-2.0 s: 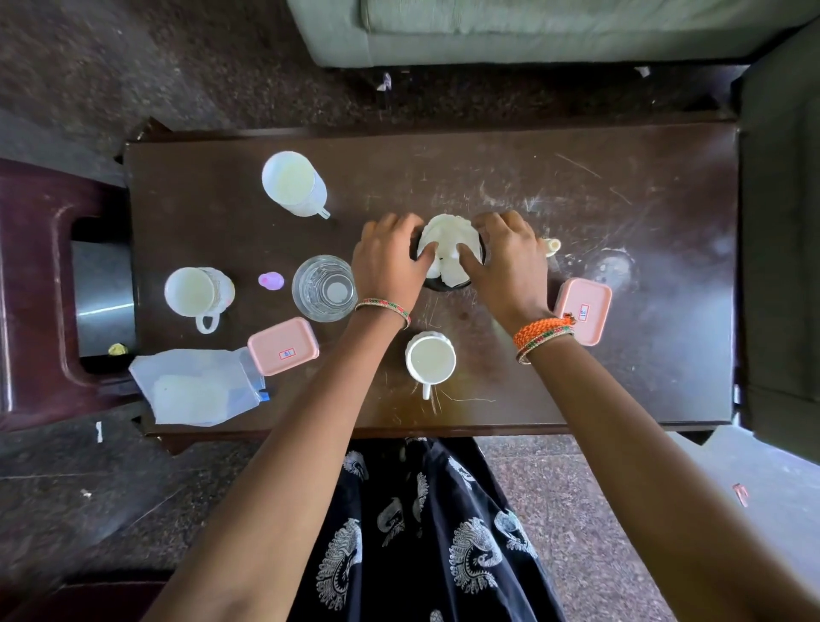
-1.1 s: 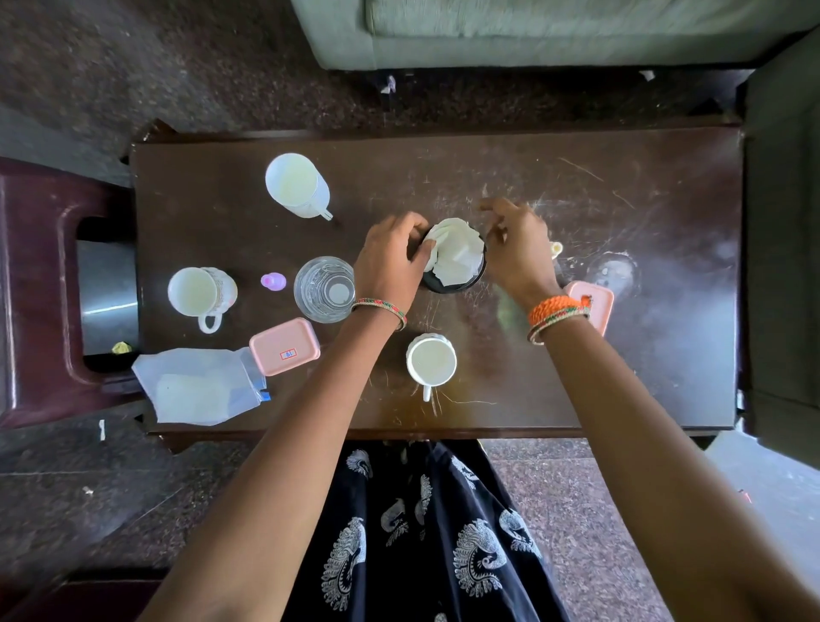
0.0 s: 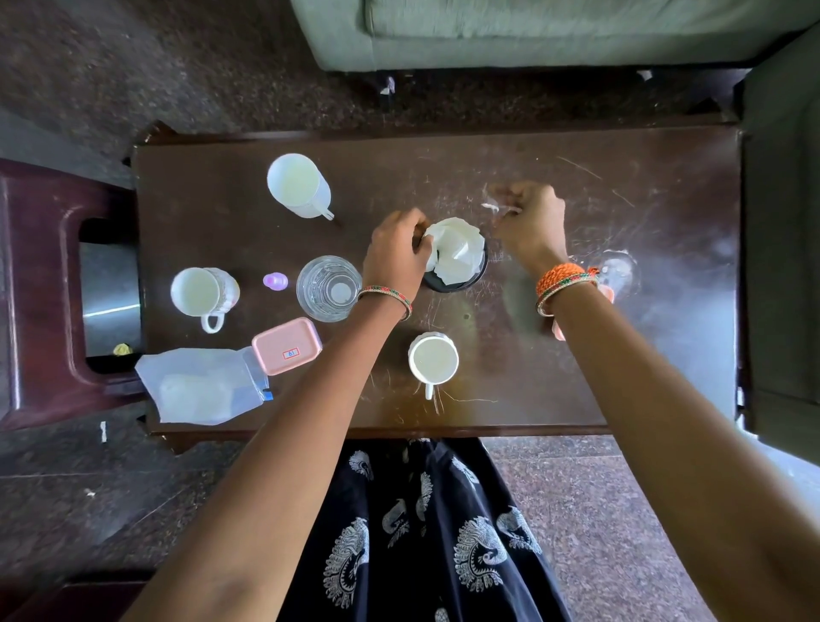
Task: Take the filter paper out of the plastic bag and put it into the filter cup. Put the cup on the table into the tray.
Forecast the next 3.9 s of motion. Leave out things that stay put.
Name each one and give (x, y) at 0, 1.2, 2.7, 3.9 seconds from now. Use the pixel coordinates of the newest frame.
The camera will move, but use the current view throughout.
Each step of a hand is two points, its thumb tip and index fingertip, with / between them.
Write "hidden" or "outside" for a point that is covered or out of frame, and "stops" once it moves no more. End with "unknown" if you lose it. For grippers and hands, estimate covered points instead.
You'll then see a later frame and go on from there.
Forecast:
small white cup: (433, 359) (433, 359) (417, 355) (238, 251)
left hand: (425, 235)/(424, 231) (428, 245)/(425, 231) (286, 349)/(304, 336) (216, 310)/(223, 328)
right hand: (504, 214)/(496, 187) (495, 245)/(508, 226) (406, 382)/(430, 335) (196, 272)/(233, 225)

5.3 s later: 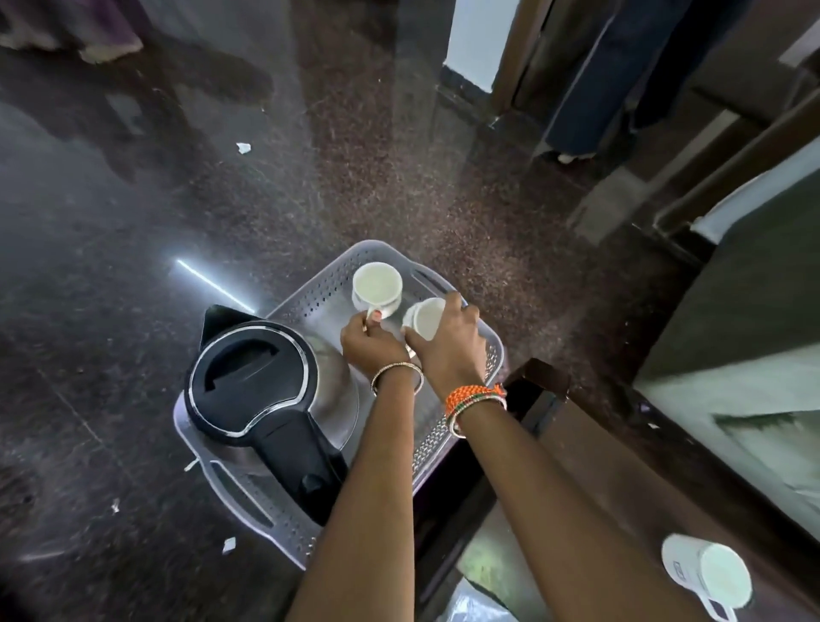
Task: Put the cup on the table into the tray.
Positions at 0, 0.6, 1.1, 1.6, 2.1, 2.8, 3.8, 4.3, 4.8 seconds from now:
small white cup: (427, 318) (420, 324) (409, 307) stops
tall white mug: (707, 572) (707, 572) (707, 572) (704, 569) (701, 566) (577, 411) (451, 356) stops
left hand: (372, 320)/(378, 316) (350, 315)/(360, 319) (364, 298)/(357, 296) (675, 525)/(688, 502) (689, 576)/(702, 549) (436, 436)/(428, 395) (426, 430)/(436, 391) outside outside
right hand: (408, 327)/(448, 295) (418, 339)/(443, 332) (418, 330)/(439, 317) (750, 552)/(733, 515) (732, 580)/(731, 554) (630, 437)/(599, 414) (525, 359)/(531, 364) outside outside

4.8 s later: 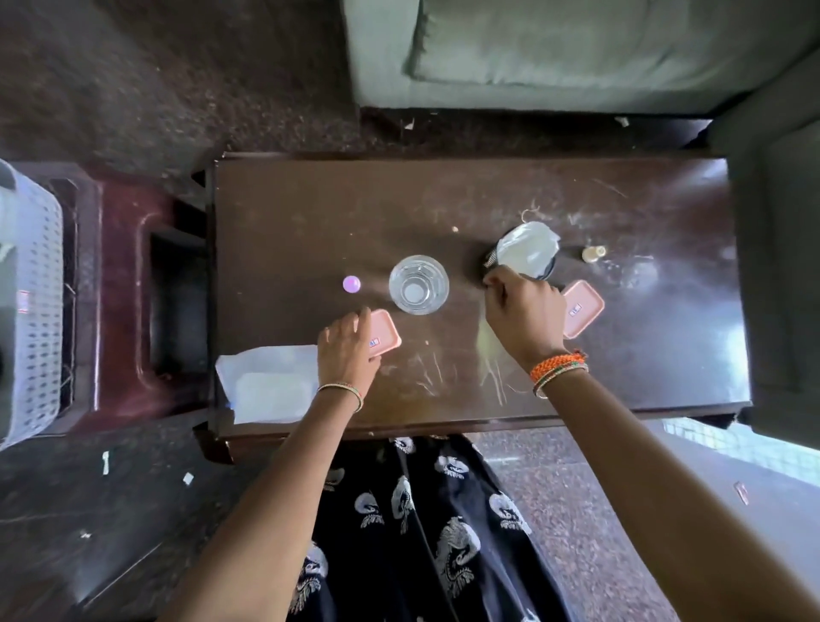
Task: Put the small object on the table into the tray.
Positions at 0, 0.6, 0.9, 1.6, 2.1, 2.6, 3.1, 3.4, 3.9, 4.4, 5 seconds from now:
plastic bag of filter papers: (272, 383) (272, 383) (282, 382) (189, 376) outside outside outside outside outside stops
pink lidded box: (382, 332) (382, 332) (382, 332) (382, 332) (382, 332) (382, 332) (382, 332) (382, 332) (382, 332) (382, 332) (383, 315)
pink lidded box: (580, 308) (580, 308) (580, 308) (580, 308) (580, 308) (580, 308) (580, 308) (580, 308) (580, 308) (580, 308) (564, 303)
left hand: (370, 362)/(362, 317) (283, 354)/(260, 330) (244, 379)/(201, 377) (121, 359)/(113, 373) outside outside outside outside outside (439, 239)/(468, 218) (370, 313)/(359, 294)
right hand: (496, 285)/(492, 283) (432, 333)/(432, 336) (343, 368)/(357, 380) (228, 348)/(225, 372) outside outside outside outside (11, 192)/outside (554, 205)/(543, 181) (541, 326)/(574, 290)

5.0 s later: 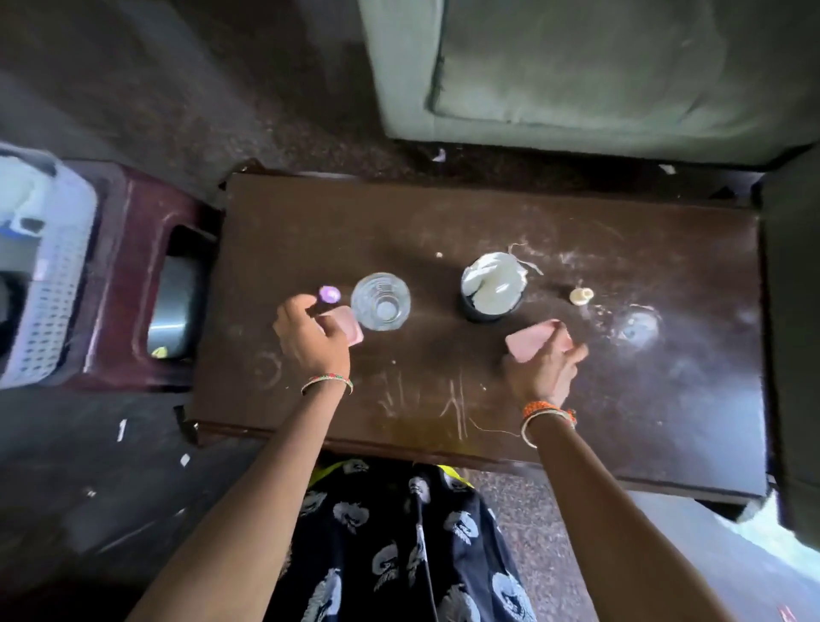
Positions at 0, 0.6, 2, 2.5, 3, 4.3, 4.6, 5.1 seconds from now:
pink lidded box: (343, 326) (256, 336) hidden hidden hidden hidden hidden hidden
pink lidded box: (534, 341) (263, 349) outside (1, 258) stops
small purple-capped bottle: (329, 294) (329, 294) (329, 294) hidden hidden (85, 289) outside outside
small cream bottle: (582, 296) (582, 296) (582, 296) (582, 296) (582, 296) (146, 222) outside (1, 331)
left hand: (321, 320)/(315, 301) (226, 336)/(216, 348) outside (76, 284)/(57, 248) (327, 311)/(343, 299) (96, 295)/(103, 287) outside outside
right hand: (506, 361)/(547, 329) (234, 362)/(281, 306) outside/(10, 243) (137, 242)/(134, 199) (566, 291)/(583, 265) (145, 225)/(132, 212) outside outside

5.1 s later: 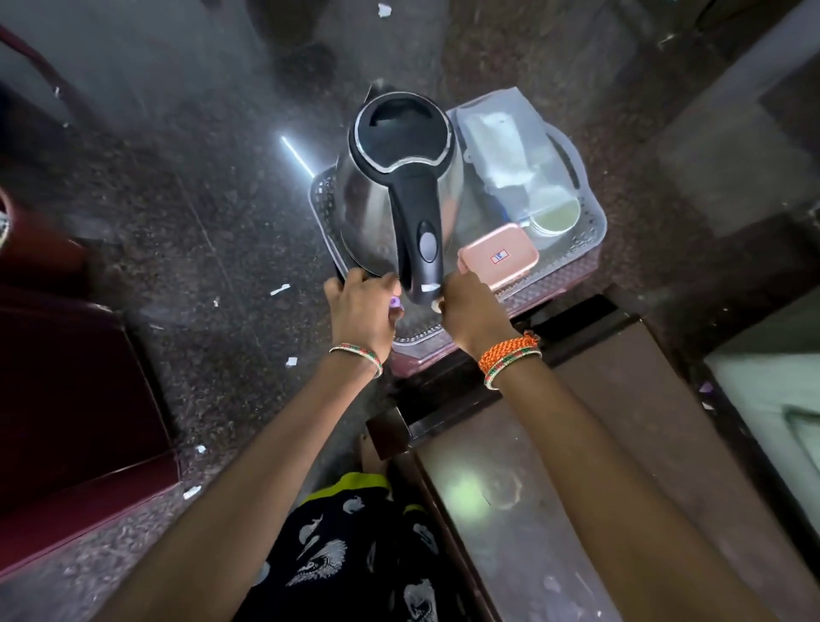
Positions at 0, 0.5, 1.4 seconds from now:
small purple-capped bottle: (395, 303) (416, 329) (465, 390)
small cream bottle: (438, 305) (458, 326) (504, 373)
left hand: (389, 300)/(394, 296) (402, 309)/(395, 299) outside/(728, 608)
right hand: (449, 293)/(440, 292) (428, 295)/(427, 288) outside

